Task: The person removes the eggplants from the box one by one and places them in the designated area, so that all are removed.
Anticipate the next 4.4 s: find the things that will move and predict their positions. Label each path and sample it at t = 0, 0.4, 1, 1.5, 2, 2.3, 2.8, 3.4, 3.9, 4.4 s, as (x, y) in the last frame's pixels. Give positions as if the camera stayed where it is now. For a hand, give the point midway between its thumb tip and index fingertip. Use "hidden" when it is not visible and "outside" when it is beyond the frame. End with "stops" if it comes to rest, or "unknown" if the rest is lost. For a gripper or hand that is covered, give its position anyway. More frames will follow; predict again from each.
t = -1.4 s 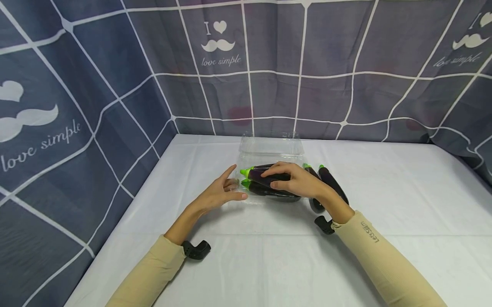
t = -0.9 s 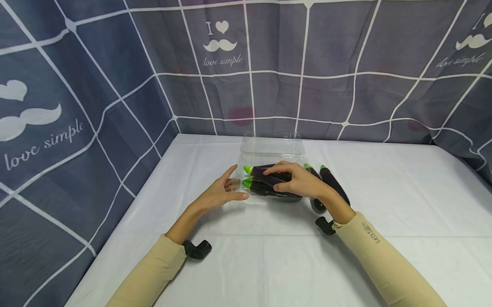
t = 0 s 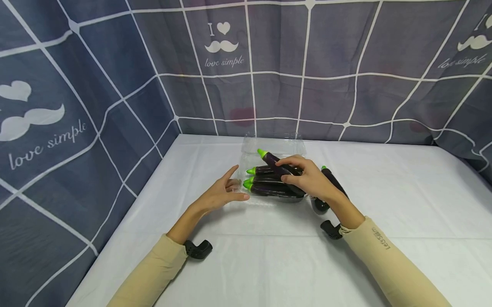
dark purple eggplant with green stem: (282, 172) (286, 171) (290, 173) (299, 175) (309, 180) (321, 180) (343, 183) (358, 191) stops
right hand: (277, 173) (280, 167) (284, 167) (293, 170) (305, 175) (317, 173) (341, 176) (358, 185) (358, 185) (355, 187)

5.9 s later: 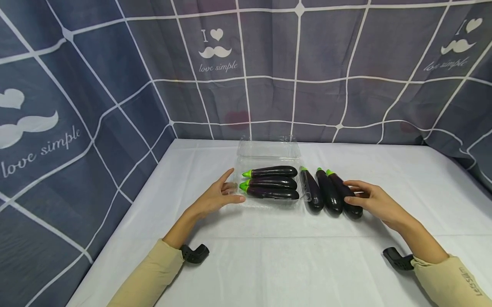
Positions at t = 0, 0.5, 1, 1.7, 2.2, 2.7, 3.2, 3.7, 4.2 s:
right hand: (345, 192) (345, 191) (346, 190) (347, 189) (349, 183) (340, 180) (312, 185) (297, 181) (279, 179)

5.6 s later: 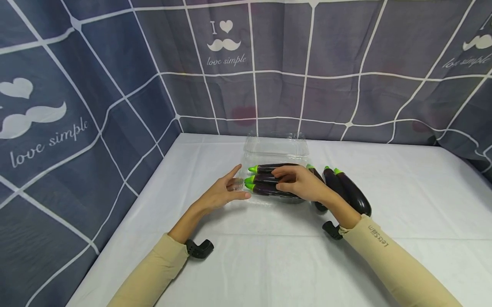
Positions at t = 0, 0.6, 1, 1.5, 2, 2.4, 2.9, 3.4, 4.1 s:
dark purple eggplant with green stem: (273, 178) (273, 178) (273, 178) (274, 179) (274, 179) (273, 180) (273, 175) (275, 169) (283, 160)
right hand: (272, 181) (271, 175) (270, 176) (271, 177) (271, 180) (272, 182) (270, 179) (271, 172) (277, 161)

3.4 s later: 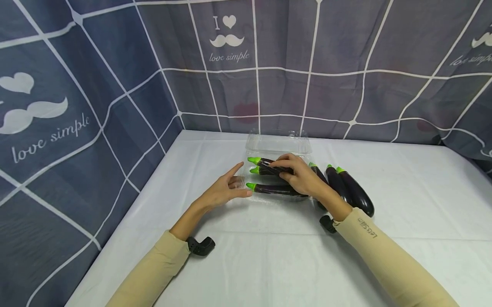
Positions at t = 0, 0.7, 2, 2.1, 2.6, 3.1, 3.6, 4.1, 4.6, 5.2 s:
dark purple eggplant with green stem: (278, 167) (286, 159) (292, 162) (294, 163) (306, 171) (326, 177) (356, 182) (378, 185) (383, 190) (378, 194)
right hand: (273, 170) (280, 159) (288, 158) (289, 160) (303, 166) (324, 173) (353, 177) (375, 178) (379, 185) (374, 189)

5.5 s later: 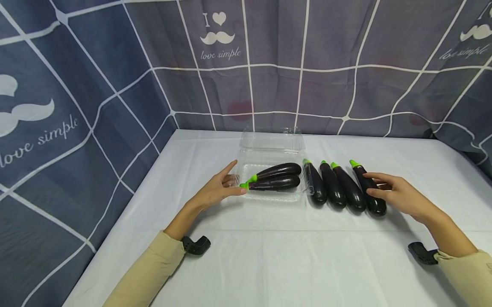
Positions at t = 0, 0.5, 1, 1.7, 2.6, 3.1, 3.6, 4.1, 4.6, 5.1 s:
right hand: (365, 183) (365, 182) (366, 182) (365, 184) (371, 176) (351, 180) (331, 180) (305, 178) (289, 176) (280, 175)

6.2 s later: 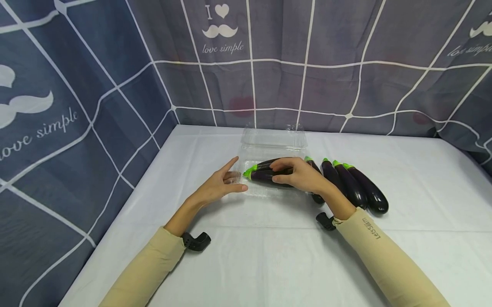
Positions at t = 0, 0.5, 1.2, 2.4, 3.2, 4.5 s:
dark purple eggplant with green stem: (271, 177) (271, 177) (270, 176) (276, 163) (281, 157) (283, 154)
right hand: (269, 174) (268, 177) (268, 178) (271, 165) (275, 157) (280, 156)

